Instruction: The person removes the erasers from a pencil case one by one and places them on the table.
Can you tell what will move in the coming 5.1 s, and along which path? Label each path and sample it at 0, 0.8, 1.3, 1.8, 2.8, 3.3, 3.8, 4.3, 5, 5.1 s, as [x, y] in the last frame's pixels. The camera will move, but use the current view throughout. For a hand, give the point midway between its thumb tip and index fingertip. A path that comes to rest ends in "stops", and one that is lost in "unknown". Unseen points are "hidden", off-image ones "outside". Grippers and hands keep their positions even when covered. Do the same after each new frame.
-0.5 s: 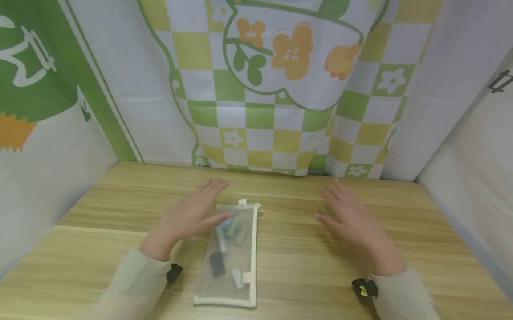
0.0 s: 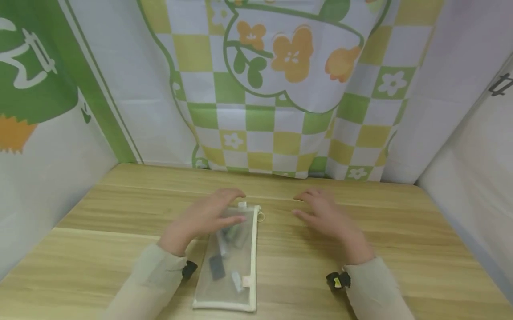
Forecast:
translucent mesh pencil case: [230, 258] [230, 258] [230, 259] [230, 260] [229, 260] [226, 262] [225, 262] [223, 264] stops
left hand: [238, 205] [240, 214] [239, 220] [237, 223] unknown
right hand: [287, 203] [259, 211] [255, 215] [255, 219] [255, 215] [255, 217] [255, 221] [255, 223] [256, 229] [256, 230]

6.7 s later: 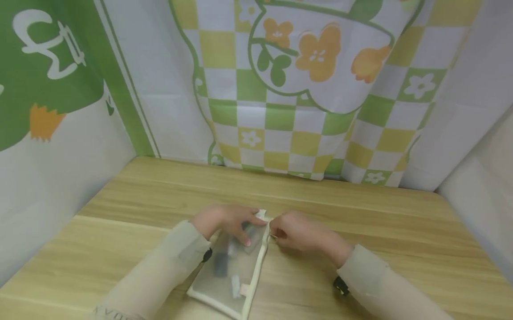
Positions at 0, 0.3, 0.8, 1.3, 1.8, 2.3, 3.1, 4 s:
right hand: [271, 238] [269, 239] [269, 246] [266, 261] [265, 270] [261, 285] [260, 314] [272, 301]

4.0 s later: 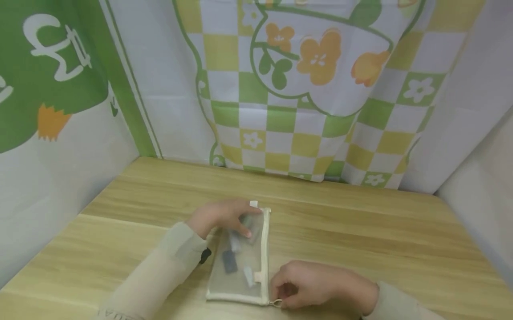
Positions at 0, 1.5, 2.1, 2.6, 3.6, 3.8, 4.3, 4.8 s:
translucent mesh pencil case: [240, 256] [243, 255] [240, 253] [237, 252] stops
left hand: [249, 221] [261, 258] [248, 230] [230, 223] [210, 221] [213, 221] [220, 225] [223, 225]
right hand: [272, 300] [264, 233] [255, 228] [254, 225] [256, 226] [256, 225] [257, 228] [254, 233]

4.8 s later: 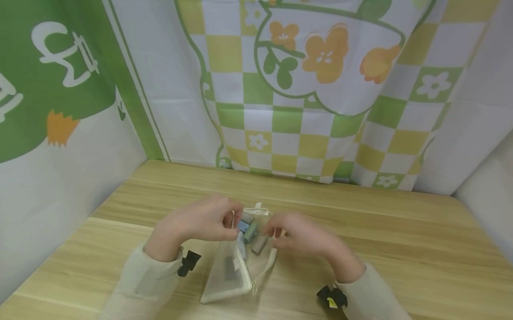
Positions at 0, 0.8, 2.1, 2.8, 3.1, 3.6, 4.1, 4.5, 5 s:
small white eraser: hidden hidden hidden [240, 273] [240, 272] [240, 265] [243, 261] [247, 256] [259, 249]
right hand: [260, 237] [241, 263] [236, 273] [236, 270] [236, 267] [239, 260] [242, 255] [247, 250] [257, 244]

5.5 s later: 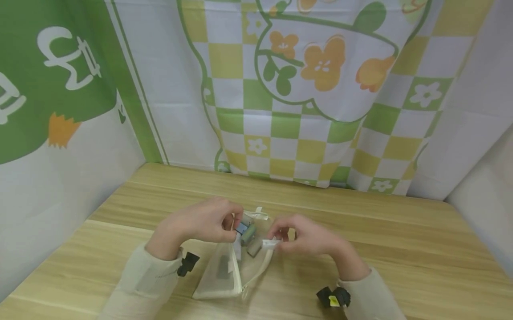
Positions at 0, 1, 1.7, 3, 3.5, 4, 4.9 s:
small white eraser: [271, 244] [298, 229] [311, 224] [325, 227] [324, 230] [324, 234] [324, 237]
right hand: [266, 243] [291, 229] [304, 225] [318, 227] [317, 228] [315, 232] [316, 236]

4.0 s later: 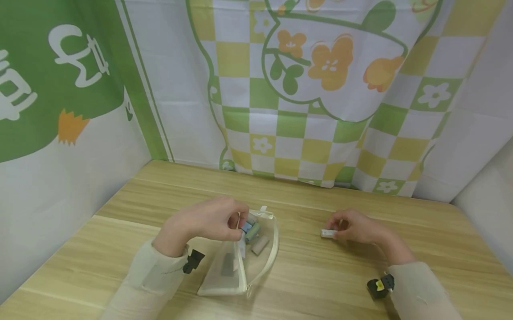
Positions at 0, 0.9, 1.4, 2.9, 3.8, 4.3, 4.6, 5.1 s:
right hand: [320, 232] [321, 235] [320, 235] [290, 228] [264, 238] [251, 246] [245, 246] [238, 250]

